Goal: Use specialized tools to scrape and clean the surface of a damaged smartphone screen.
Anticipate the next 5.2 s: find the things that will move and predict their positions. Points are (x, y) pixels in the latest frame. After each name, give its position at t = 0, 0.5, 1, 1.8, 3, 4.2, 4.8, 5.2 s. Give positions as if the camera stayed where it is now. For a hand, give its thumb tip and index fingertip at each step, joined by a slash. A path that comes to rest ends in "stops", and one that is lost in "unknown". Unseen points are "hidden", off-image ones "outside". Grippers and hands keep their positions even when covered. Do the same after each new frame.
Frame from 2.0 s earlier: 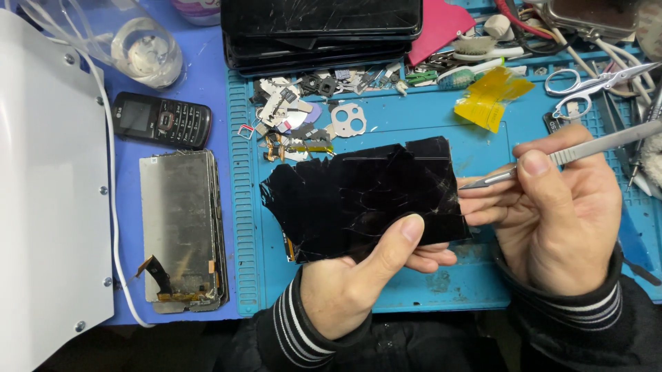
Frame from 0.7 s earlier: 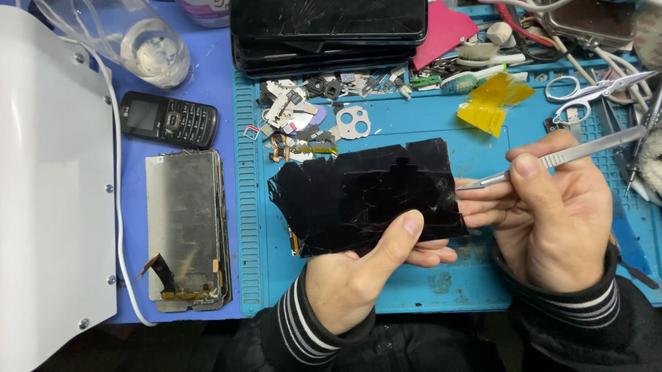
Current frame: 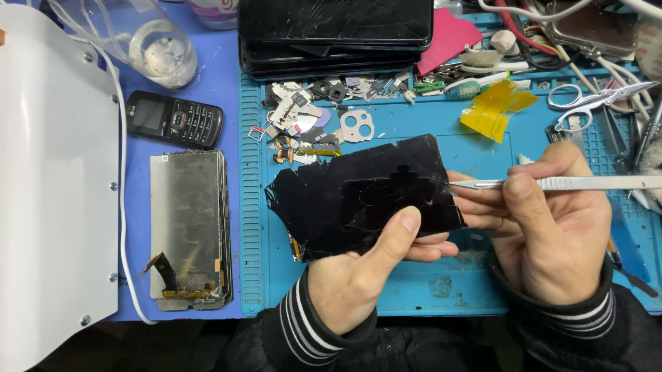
cracked black smartphone screen panel: (366, 197) (366, 198) (366, 200) (355, 201) (377, 220) (320, 200) (327, 200) (338, 199)
metal scalpel: (559, 183) (557, 191) (558, 194) (538, 231) (533, 210) (454, 208) (484, 224) (544, 235)
left hand: (413, 221)/(434, 209) (410, 214)/(446, 212) (407, 217)/(447, 218) (407, 218)/(429, 210) (431, 236)/(440, 212) (357, 201)/(393, 201) (364, 202)/(402, 209) (378, 206)/(415, 216)
right hand: (519, 180)/(528, 175) (513, 193)/(527, 183) (504, 193)/(532, 183) (474, 215)/(508, 212) (459, 202)/(463, 192) (428, 233)/(454, 203) (439, 218)/(450, 187) (494, 195)/(481, 195)

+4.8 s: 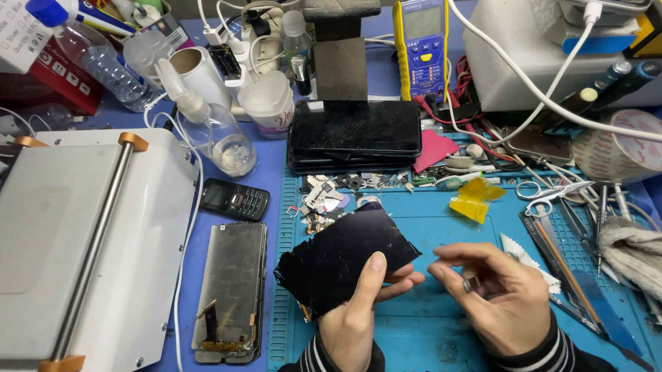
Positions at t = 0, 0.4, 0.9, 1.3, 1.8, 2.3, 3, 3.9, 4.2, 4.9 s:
cracked black smartphone screen panel: (345, 258) (354, 258) (371, 260) (376, 266) (378, 268) (376, 269) (380, 272) stops
metal scalpel: (471, 283) (518, 293) (543, 259) (537, 240) (530, 242) (526, 261) (541, 268) stops
left hand: (374, 259)/(405, 269) (385, 263)/(415, 276) (405, 273)/(430, 288) (419, 287)/(439, 301) (421, 293)/(440, 306) (419, 293)/(439, 306) (417, 290)/(432, 268) (419, 292)/(437, 276) stops
right hand: (435, 278)/(441, 253) (476, 259)/(466, 260) (614, 255)/(543, 252) (527, 237)/(519, 233) (492, 252)/(518, 234) (484, 259)/(504, 253) (482, 269)/(498, 264) (488, 270)/(497, 267) stops

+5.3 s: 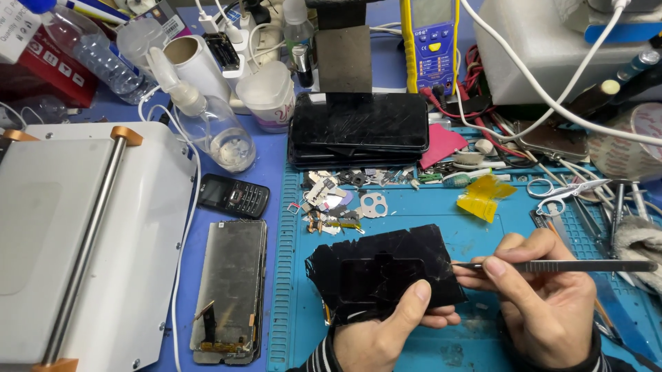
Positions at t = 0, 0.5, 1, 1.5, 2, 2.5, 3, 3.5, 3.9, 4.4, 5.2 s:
cracked black smartphone screen panel: (384, 274) (375, 265) (377, 264) (378, 265) (379, 266) (380, 266) (381, 266) (383, 266) (381, 265) (379, 265) (380, 258)
metal scalpel: (552, 266) (547, 257) (538, 258) (532, 257) (532, 257) (534, 257) (535, 257) (534, 253) stops
left hand: (423, 291)/(443, 275) (418, 284)/(438, 284) (423, 285)/(442, 284) (426, 288)/(445, 279) (425, 288)/(445, 287) (425, 289)/(445, 287) (425, 286)/(448, 292) (424, 285)/(444, 286) (422, 284)/(442, 285) (422, 284)/(443, 287) (413, 274)/(437, 273)
right hand: (496, 268)/(505, 265) (493, 258)/(512, 252) (492, 256)/(514, 250) (493, 257)/(512, 251) (494, 254)/(512, 250) (493, 254)/(514, 249) (492, 256)/(512, 250) (494, 258)/(507, 250) (493, 260)/(509, 251) (490, 254)/(509, 249) (485, 257)/(500, 247)

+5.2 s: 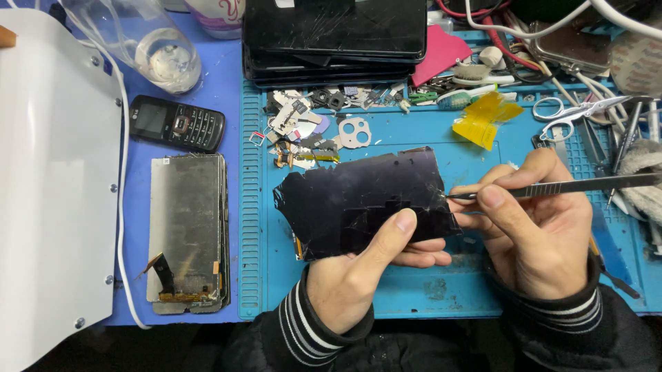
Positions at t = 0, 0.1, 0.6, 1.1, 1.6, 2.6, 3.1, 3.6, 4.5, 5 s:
cracked black smartphone screen panel: (365, 204) (364, 205) (358, 203) (373, 217) (377, 229) (344, 208) (344, 206) (347, 209) stops
metal scalpel: (551, 188) (552, 187) (559, 179) (516, 188) (514, 200) (506, 196) (515, 177) (536, 201) (520, 199) (549, 176)
left hand: (406, 223)/(433, 219) (407, 220)/(439, 220) (400, 219)/(423, 228) (419, 237)/(436, 229) (430, 247)/(443, 229) (387, 218)/(411, 211) (385, 218)/(407, 213) (393, 220)/(412, 211) (392, 223)/(413, 210) (396, 225)/(419, 213)
right hand: (490, 198)/(509, 186) (492, 198)/(509, 186) (503, 185)/(520, 173) (480, 204)/(457, 188) (456, 215)/(454, 216) (444, 222)/(447, 217) (514, 178)/(450, 168) (573, 170)/(524, 190) (545, 170)/(487, 183) (530, 181)/(524, 162)

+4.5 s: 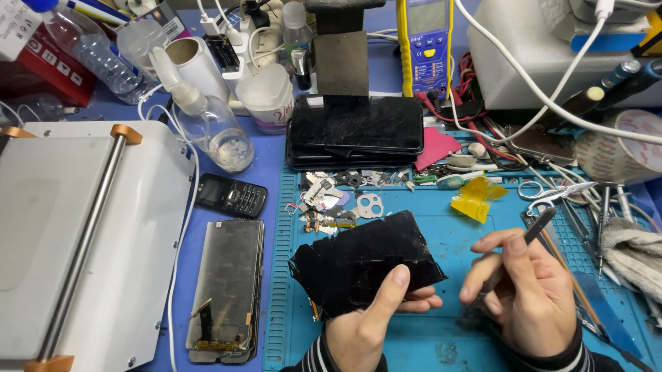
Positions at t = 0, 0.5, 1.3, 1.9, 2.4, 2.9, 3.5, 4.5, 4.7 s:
cracked black smartphone screen panel: (366, 263) (368, 264) (375, 266) (378, 267) (378, 269) (381, 281) (381, 275) (383, 265) (383, 266)
metal scalpel: (508, 260) (528, 242) (535, 236) (527, 242) (525, 245) (529, 250) (532, 248) (530, 242) (528, 242)
left hand: (401, 275)/(418, 266) (404, 276)/(424, 269) (417, 284)/(441, 299) (423, 292)/(442, 305) (424, 293)/(440, 304) (433, 289)/(441, 285) (432, 292)/(445, 288) (425, 286)/(448, 292) (421, 286)/(445, 298)
right hand: (523, 236)/(480, 247) (513, 245)/(508, 230) (510, 237)/(515, 227) (513, 238)/(523, 231) (508, 240)/(521, 234) (509, 243)/(528, 233) (506, 241)/(523, 235) (502, 244)/(512, 236) (501, 245)/(508, 239)

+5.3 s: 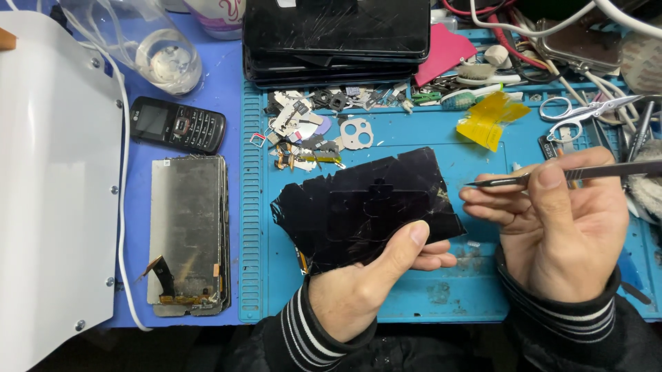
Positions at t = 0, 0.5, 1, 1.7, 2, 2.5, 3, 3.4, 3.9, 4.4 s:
metal scalpel: (569, 175) (560, 183) (560, 182) (559, 182) (553, 181) (548, 183) (550, 184) (558, 179) (558, 183) (547, 184)
left hand: (414, 240)/(440, 247) (422, 238)/(444, 246) (425, 240)/(444, 228) (423, 237)/(440, 242) (419, 237)/(438, 232) (413, 236)/(431, 228) (413, 236)/(428, 224) (411, 231)/(427, 228) (418, 240)/(434, 230) (415, 237)/(434, 242)
right hand: (550, 173)/(551, 165) (521, 180)/(531, 171) (534, 180)/(540, 174) (522, 185)/(542, 172) (517, 189)/(531, 178) (514, 191)/(527, 175) (520, 192)/(533, 176) (529, 182)/(538, 176) (516, 187)/(536, 176) (510, 194)/(528, 177)

